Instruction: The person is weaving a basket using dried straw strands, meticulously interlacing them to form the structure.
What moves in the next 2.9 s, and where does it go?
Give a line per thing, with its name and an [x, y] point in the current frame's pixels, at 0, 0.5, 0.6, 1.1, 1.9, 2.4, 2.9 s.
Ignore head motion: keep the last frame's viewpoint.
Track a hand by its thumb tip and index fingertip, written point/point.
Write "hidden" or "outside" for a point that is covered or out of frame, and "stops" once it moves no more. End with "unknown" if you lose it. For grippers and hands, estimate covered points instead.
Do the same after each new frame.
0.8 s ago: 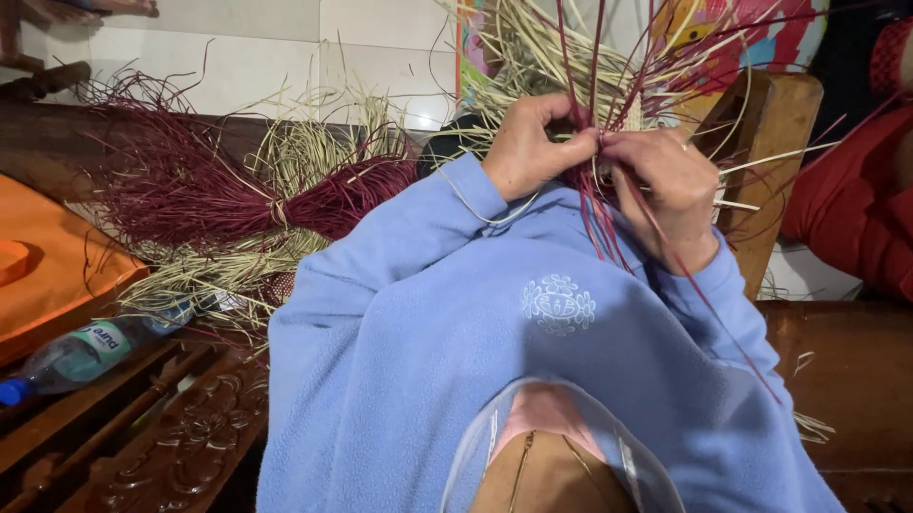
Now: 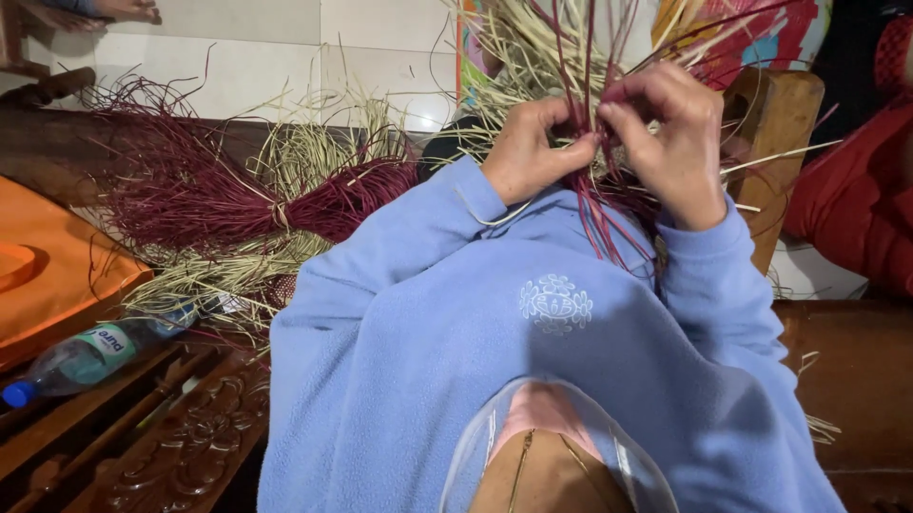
partly woven basket of red and natural straw: [593, 114] [582, 108] [582, 108] [588, 113] [577, 115] [577, 115] [571, 108]
left hand: [595, 139]/[595, 134] [586, 131]/[565, 142] [591, 132]/[575, 144] [593, 124]/[594, 125] [573, 121]/[559, 136] [573, 126]/[572, 138] [569, 127]/[573, 131]
right hand: [606, 100]/[610, 105] [587, 113]/[592, 107] [593, 113]/[597, 112] [596, 156]/[594, 143] [595, 150]/[595, 114] [578, 120]/[581, 110] [568, 142]/[573, 136]

